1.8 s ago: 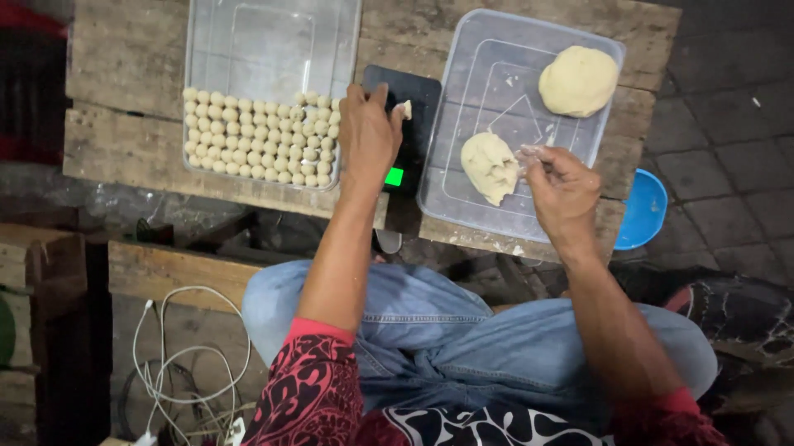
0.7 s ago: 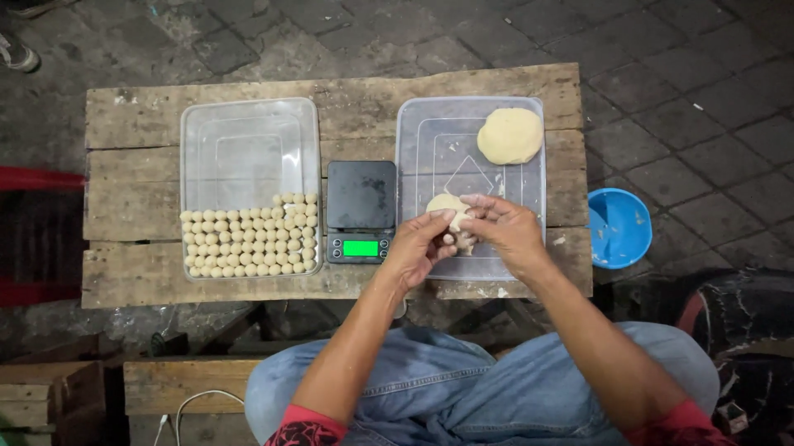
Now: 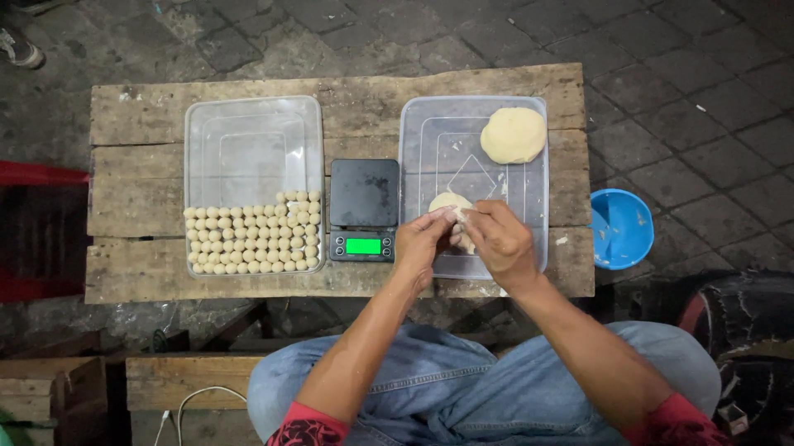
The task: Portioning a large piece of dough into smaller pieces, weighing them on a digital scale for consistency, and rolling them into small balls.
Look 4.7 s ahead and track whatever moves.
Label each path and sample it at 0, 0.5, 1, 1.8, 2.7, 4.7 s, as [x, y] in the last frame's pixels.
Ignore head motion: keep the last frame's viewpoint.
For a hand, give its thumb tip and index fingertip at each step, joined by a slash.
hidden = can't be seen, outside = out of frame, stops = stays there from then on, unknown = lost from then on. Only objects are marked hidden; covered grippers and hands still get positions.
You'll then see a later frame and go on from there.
left hand: [452, 216]/[452, 211] [455, 212]/[450, 201] [457, 204]/[462, 209] [455, 206]/[461, 209] [497, 238]/[507, 236] [467, 250]/[473, 243]
right hand: [466, 219]/[464, 216] [470, 216]/[475, 202] [466, 220]/[475, 207] [467, 220]/[476, 199] [471, 237]/[477, 187] [456, 258]/[459, 207]

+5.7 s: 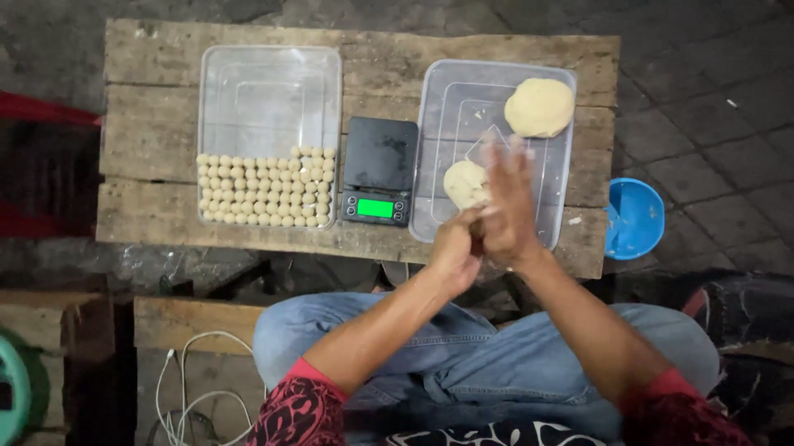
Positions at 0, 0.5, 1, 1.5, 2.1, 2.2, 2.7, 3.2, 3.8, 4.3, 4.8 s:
small dough piece: hidden hidden [287, 142] [292, 147] [298, 154] stops
small dough piece: hidden hidden hidden hidden hidden hidden [493, 196] [487, 209] [474, 172] [398, 154] [393, 158]
left hand: [476, 217]/[482, 206] [295, 121]/[291, 104] [282, 144]/[292, 130] [294, 150]/[296, 119] [465, 224]/[473, 175] [467, 223]/[475, 175] [481, 211]/[486, 182] [475, 208]/[478, 172] [473, 175]/[471, 163] [395, 158]/[396, 151] [393, 158]/[392, 154]
right hand: [482, 219]/[486, 156] [504, 172]/[517, 134] [501, 168]/[509, 139] [490, 189]/[499, 166] [486, 199]/[495, 185] [484, 200]/[497, 185] [483, 204]/[492, 191] [488, 206]/[493, 191] [546, 173]/[520, 147] [522, 181]/[515, 169] [482, 204]/[486, 186]

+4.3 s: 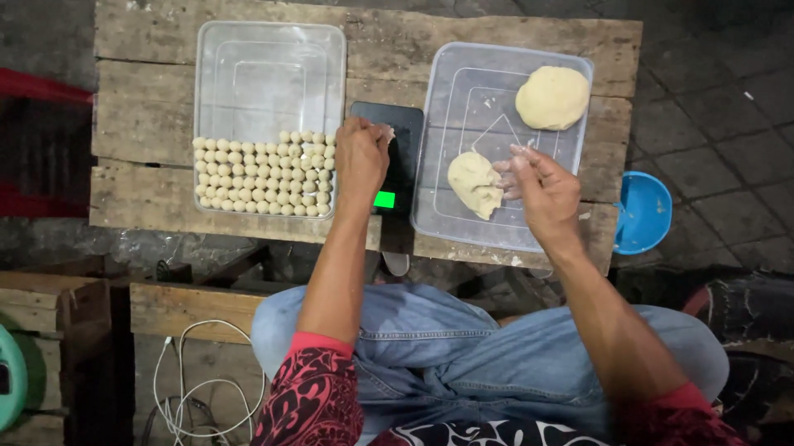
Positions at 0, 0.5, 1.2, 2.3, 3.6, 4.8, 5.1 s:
small dough piece: [390, 133] [384, 137] [379, 137] [379, 137] [477, 179] [485, 165] [486, 163]
left hand: [387, 137]/[387, 129] [384, 138]/[383, 133] [477, 189]/[483, 167] [437, 140]/[435, 133] [464, 183]/[468, 178] [485, 167]/[483, 163] [488, 175]/[482, 153]
right hand: [521, 161]/[513, 148] [479, 186]/[483, 167] [490, 177]/[495, 167] [529, 156]/[520, 131] [478, 188]/[485, 168] [483, 178]/[495, 163] [492, 170]/[503, 149]

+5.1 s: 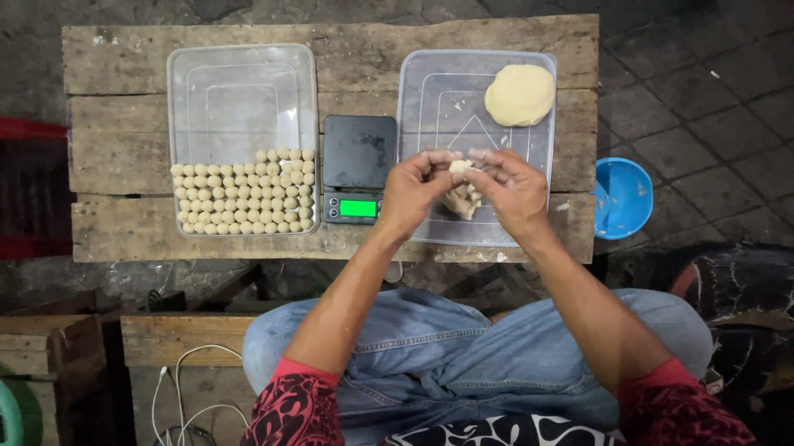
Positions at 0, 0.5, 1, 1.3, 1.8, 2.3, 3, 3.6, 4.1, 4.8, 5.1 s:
small dough piece: [460, 166] hidden hidden hidden hidden hidden hidden hidden [229, 145] [241, 152] hidden
left hand: [464, 177]/[458, 157] [443, 164]/[455, 151] [491, 232]/[490, 219] [488, 228]/[495, 195] [487, 201]/[499, 192] [468, 189]/[485, 165] [472, 199]/[494, 193] [438, 174]/[436, 166] [239, 149]/[244, 132] [238, 159]/[249, 133] [246, 155]/[265, 130]
right hand: [468, 173]/[477, 151] [447, 193]/[454, 163] [487, 222]/[493, 150] [482, 254]/[470, 166] [470, 219]/[483, 154] [460, 251]/[463, 196] [475, 230]/[480, 165] [517, 191]/[528, 112] [479, 166]/[483, 124] [484, 156]/[487, 135] [482, 155]/[484, 143]

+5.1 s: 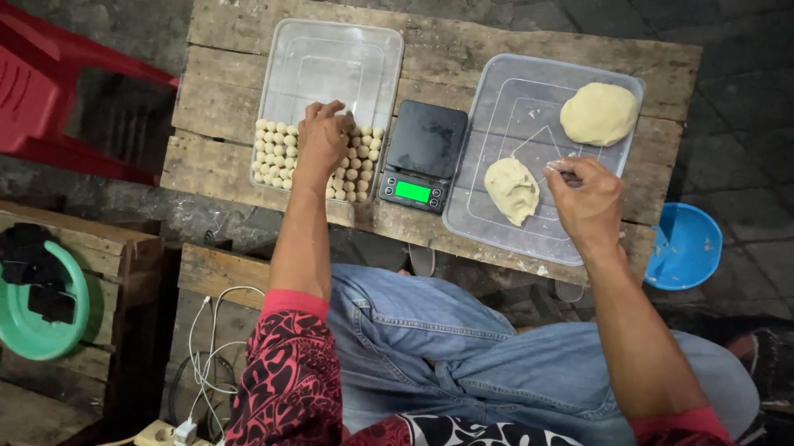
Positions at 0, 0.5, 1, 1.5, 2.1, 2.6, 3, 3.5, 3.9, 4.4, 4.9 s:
small dough piece: hidden hidden hidden hidden hidden [524, 182] [530, 187] [586, 159] [537, 151] [525, 157] [442, 137]
left hand: [335, 131]/[356, 113] [346, 132]/[376, 120] [358, 130]/[380, 130] [327, 145]/[344, 122] [485, 199]/[488, 157] [527, 210]/[519, 169] [516, 204]/[516, 166] [527, 208]/[513, 162] [535, 177]/[522, 152] [532, 171]/[521, 151] [439, 138]/[438, 136]
right hand: [553, 167]/[558, 156] [554, 167]/[553, 165] [562, 172]/[548, 163] [558, 179]/[542, 169] [512, 194]/[523, 171] [524, 192]/[529, 183] [536, 195]/[537, 177] [603, 169]/[603, 153] [625, 166]/[583, 138] [590, 180]/[567, 145] [538, 190]/[547, 173]

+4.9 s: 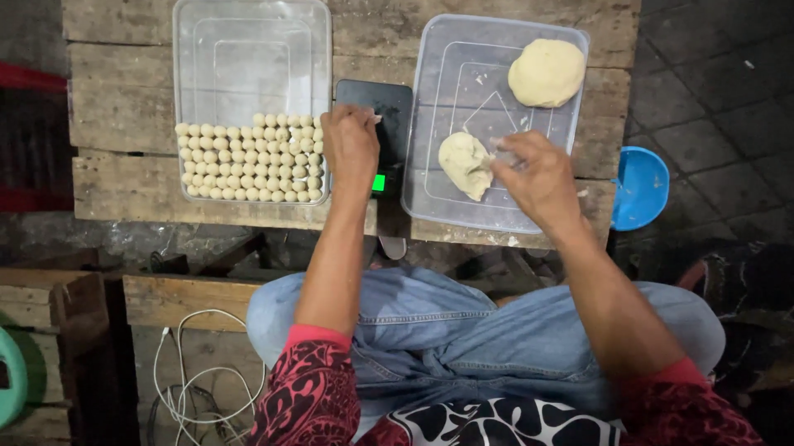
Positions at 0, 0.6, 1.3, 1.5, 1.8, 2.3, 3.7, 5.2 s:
small dough piece: [376, 118] [366, 124] [366, 124] [374, 120] [376, 118] [468, 148] [469, 143] hidden
left hand: [375, 117]/[373, 114] [472, 166]/[478, 157] [417, 122]/[412, 112] [378, 121]/[369, 115] [376, 127]/[367, 123] [472, 159]/[467, 143] [471, 146]/[467, 127] [489, 166]/[504, 173]
right hand: [488, 162]/[495, 141] [495, 165]/[502, 151] [526, 135]/[519, 110] [516, 137]/[504, 121] [483, 150]/[484, 130] [478, 158]/[484, 142] [475, 160]/[490, 132] [480, 159]/[482, 128]

